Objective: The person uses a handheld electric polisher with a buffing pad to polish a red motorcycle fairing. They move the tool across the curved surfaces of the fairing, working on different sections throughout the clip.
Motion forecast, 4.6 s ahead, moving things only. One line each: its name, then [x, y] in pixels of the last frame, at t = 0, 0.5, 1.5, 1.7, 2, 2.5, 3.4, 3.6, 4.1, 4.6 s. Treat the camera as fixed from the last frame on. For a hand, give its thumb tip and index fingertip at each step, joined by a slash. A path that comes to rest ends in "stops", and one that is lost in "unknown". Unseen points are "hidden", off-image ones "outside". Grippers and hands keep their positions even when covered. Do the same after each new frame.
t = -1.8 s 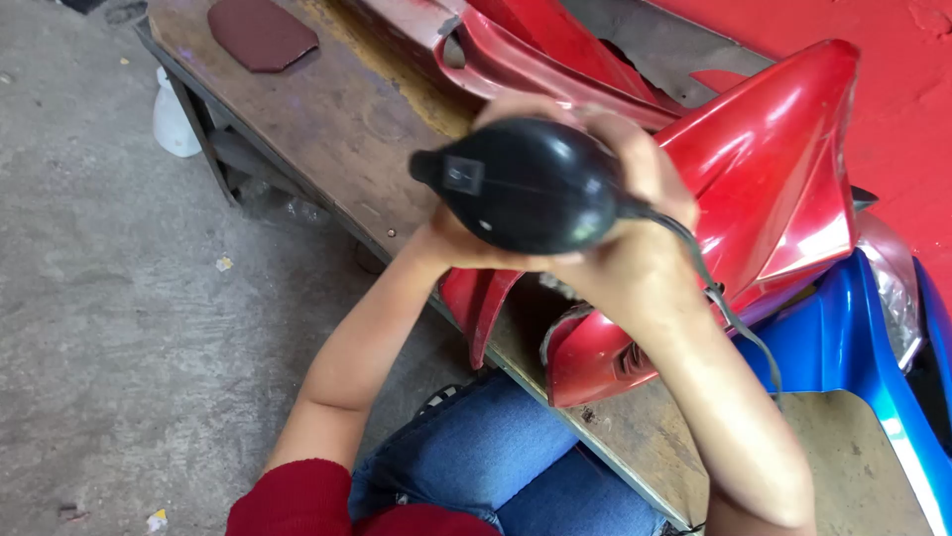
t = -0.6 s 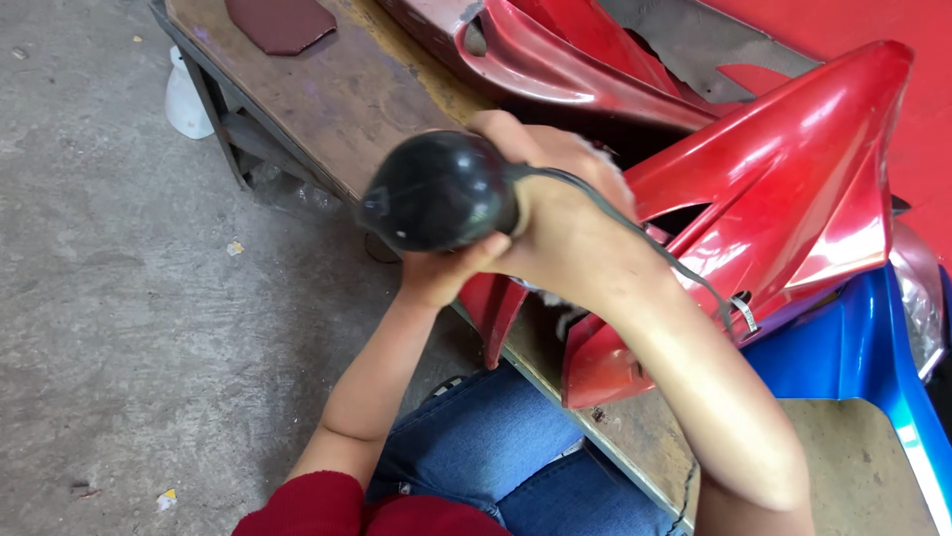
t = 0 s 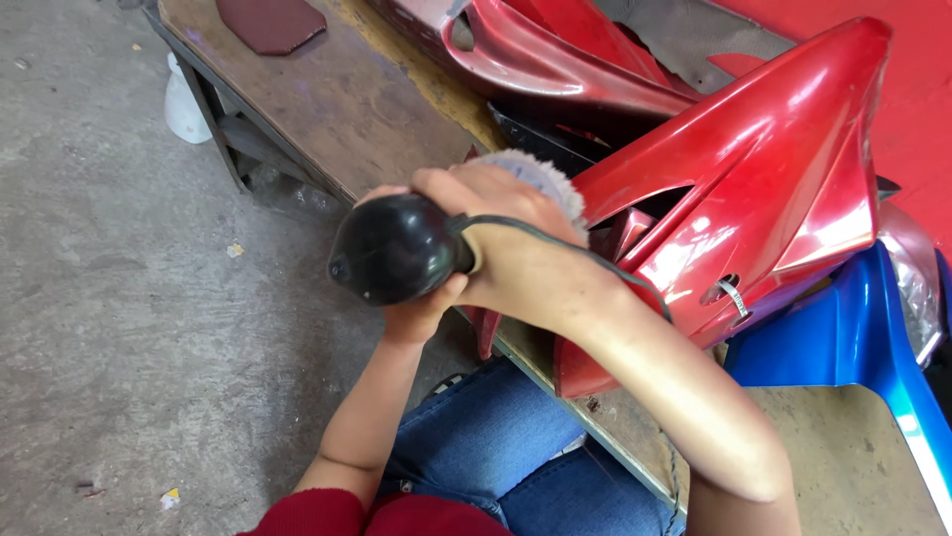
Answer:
black electric polisher with wool buffing pad: [446, 241] [437, 270] [460, 356] [478, 383] [475, 402] [482, 409] [773, 362] [810, 380] [885, 317] [933, 284]
left hand: [465, 284]/[425, 211] [447, 319]/[385, 229] [484, 427]/[407, 346] [460, 409]/[431, 396] [453, 445]/[426, 434] [458, 442]/[429, 439] [809, 420]/[873, 371] [842, 473]/[931, 391] [922, 400]/outside outside
right hand: [443, 276]/[410, 189] [435, 312]/[395, 230] [448, 371]/[426, 363] [468, 398]/[455, 402] [460, 433]/[449, 447] [468, 439]/[457, 451] [825, 369]/[822, 361] [885, 369]/[833, 331] [913, 277]/[916, 267] [841, 284]/[898, 239]

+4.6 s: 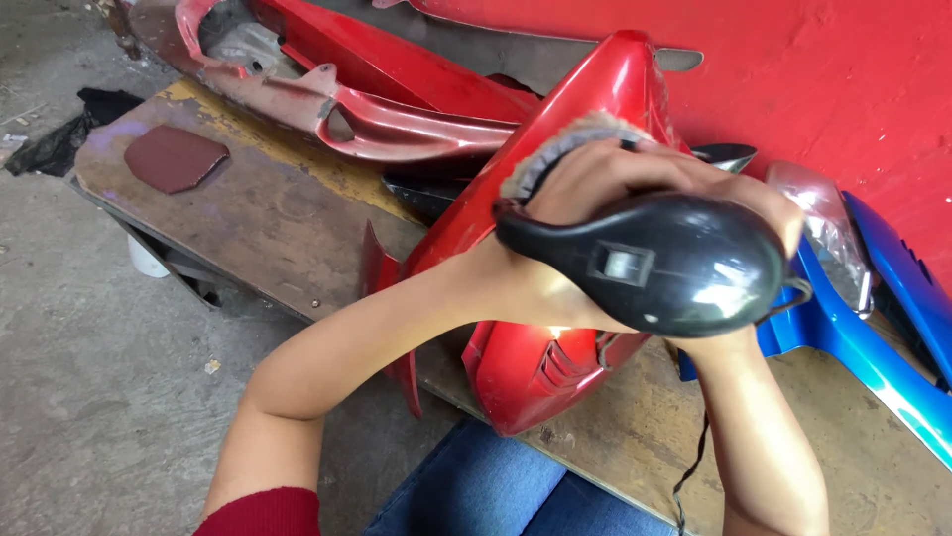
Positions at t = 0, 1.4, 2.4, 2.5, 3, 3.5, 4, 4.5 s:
black electric polisher with wool buffing pad: [640, 235] [635, 94] [740, 64] [757, 55] [788, 82] [829, 116] [853, 148] [841, 163]
left hand: [672, 321]/[673, 183] [644, 170]/[645, 51] [763, 138]/outside [768, 135]/[772, 16] [775, 170]/[803, 50] [810, 189]/[849, 68] [851, 238]/[948, 110] [850, 252]/[939, 164]
right hand: [618, 250]/[646, 198] [598, 132]/[707, 22] [695, 90]/outside [722, 70]/outside [737, 111]/[876, 40] [754, 130]/[830, 82] [754, 169]/[819, 131] [755, 177]/[806, 138]

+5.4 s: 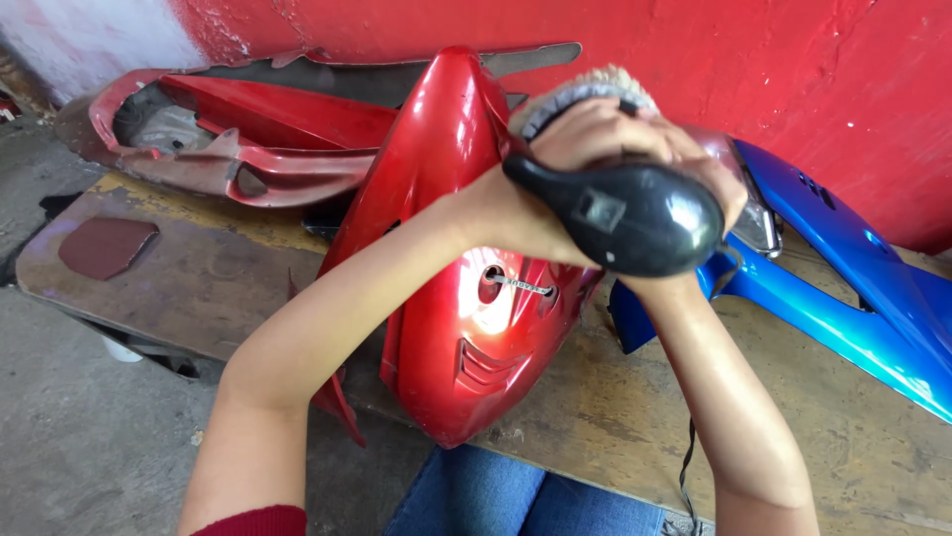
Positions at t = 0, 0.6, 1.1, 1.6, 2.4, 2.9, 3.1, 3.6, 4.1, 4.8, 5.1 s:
black electric polisher with wool buffing pad: [613, 179] [619, 183] [629, 206] [651, 235] [675, 275] [649, 279] [621, 290] [626, 311] [636, 322] [594, 352] [606, 366]
left hand: [624, 254]/[655, 170] [631, 260]/[654, 183] [641, 283]/[667, 209] [654, 309]/[695, 237] [687, 346]/[734, 282] [671, 350]/[714, 290] [638, 360]/[682, 295] [639, 375]/[691, 300] [653, 396]/[696, 314] [630, 409]/[657, 370] [628, 457]/[663, 378]
right hand: [576, 185]/[606, 149] [586, 190]/[642, 135] [651, 245]/[665, 211] [715, 265]/[728, 206] [695, 345]/[738, 274] [691, 350]/[716, 292] [661, 371]/[699, 304] [685, 314]/[702, 262] [678, 325]/[704, 277] [682, 352]/[635, 320] [663, 372]/[635, 354]

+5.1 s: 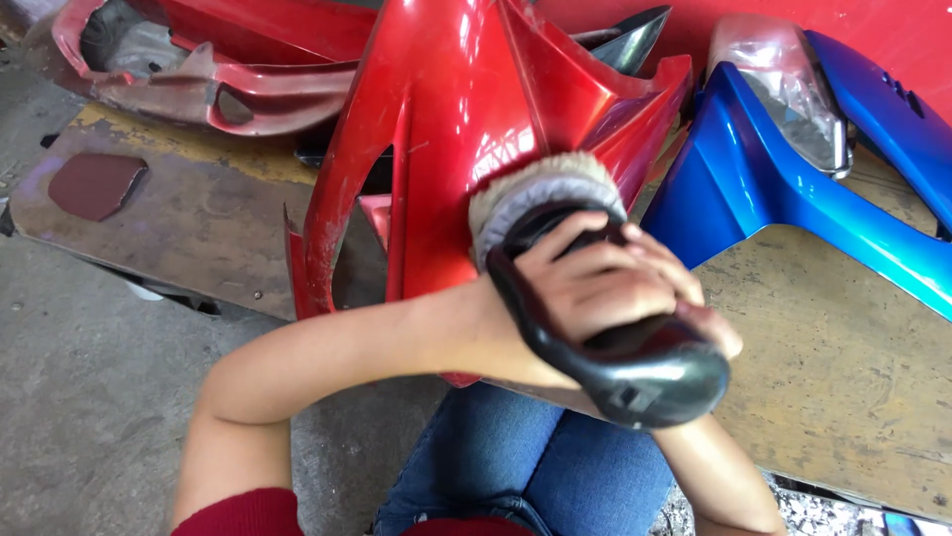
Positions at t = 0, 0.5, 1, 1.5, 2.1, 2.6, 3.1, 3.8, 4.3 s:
black electric polisher with wool buffing pad: [595, 298] [581, 313] [567, 345] [575, 359] [575, 368] [586, 364] [572, 371] [561, 368] [523, 356]
left hand: [612, 397]/[656, 310] [608, 390]/[645, 326] [601, 408]/[628, 367] [613, 427]/[634, 383] [613, 427]/[638, 390] [638, 417]/[662, 382] [620, 419]/[646, 392] [576, 410]/[590, 394] [515, 390]/[531, 379]
right hand: [664, 302]/[633, 282] [671, 311]/[617, 278] [637, 356]/[604, 322] [657, 369]/[616, 335] [671, 385]/[618, 346] [695, 389]/[648, 347] [680, 383]/[625, 348] [646, 384]/[622, 343] [625, 382]/[594, 330]

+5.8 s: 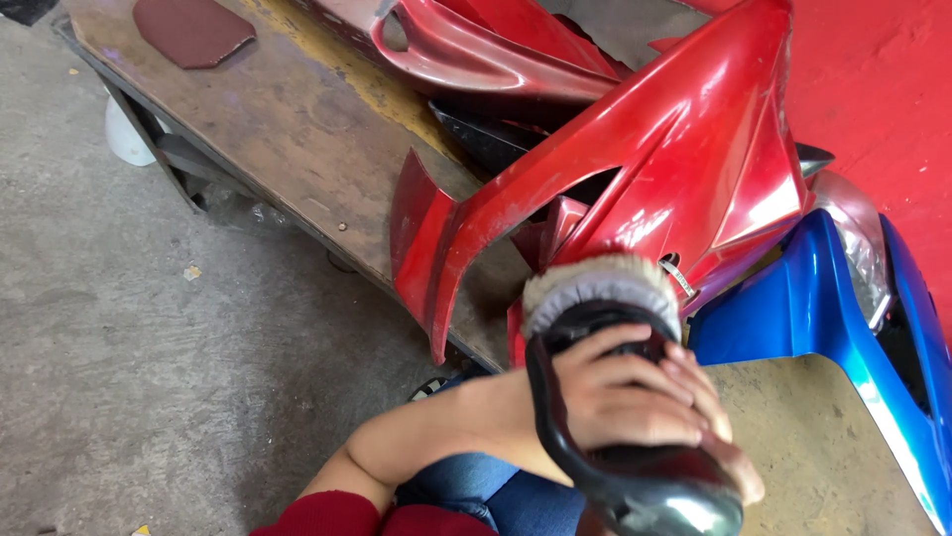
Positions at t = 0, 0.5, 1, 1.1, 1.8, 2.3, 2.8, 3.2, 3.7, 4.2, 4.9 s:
black electric polisher with wool buffing pad: [625, 402] [618, 404] [603, 431] [601, 431] [585, 452] [602, 455] [636, 462] [661, 456] [682, 448] [691, 444] [746, 427]
left hand: [642, 462]/[684, 435] [638, 467]/[683, 433] [612, 500]/[673, 483] [618, 499]/[664, 491] [632, 524]/[664, 515] [669, 518]/[702, 514] [710, 528]/[730, 523] [767, 526]/[800, 517] [785, 518]/[810, 507] [787, 512]/[815, 507] [796, 492]/[842, 474]
right hand: [694, 427]/[672, 404] [676, 419]/[667, 374] [649, 463]/[647, 420] [655, 473]/[645, 425] [665, 519]/[628, 456] [673, 510]/[639, 464] [699, 510]/[664, 464] [702, 482]/[676, 438] [729, 480]/[693, 439] [737, 484]/[701, 433] [762, 456]/[752, 414]

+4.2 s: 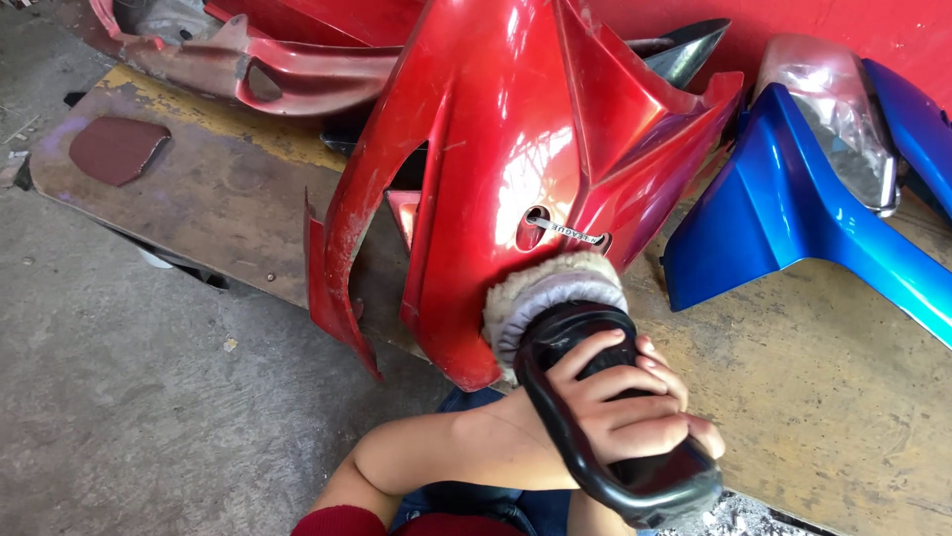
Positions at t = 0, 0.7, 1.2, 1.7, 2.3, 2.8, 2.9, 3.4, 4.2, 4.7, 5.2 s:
black electric polisher with wool buffing pad: [599, 390] [641, 358] [675, 311] [754, 266] [804, 217] [816, 196] [826, 189] [794, 175] [730, 75] outside outside
left hand: [649, 444]/[674, 432] [684, 417]/[720, 385] [711, 375]/[756, 328] [762, 341]/[845, 281] [815, 283]/[919, 212] [850, 269]/[937, 201] [853, 271]/outside [798, 262]/[926, 195] [734, 181]/[825, 16] [690, 101]/outside outside
right hand: [693, 416]/[647, 371] [686, 382]/[669, 340] [699, 306]/[722, 274] [732, 277]/[826, 261] [772, 230]/[872, 225] [774, 219]/[806, 194] [795, 210]/[818, 185] [793, 166]/[827, 134] [676, 110]/[842, 47] [625, 67]/outside outside

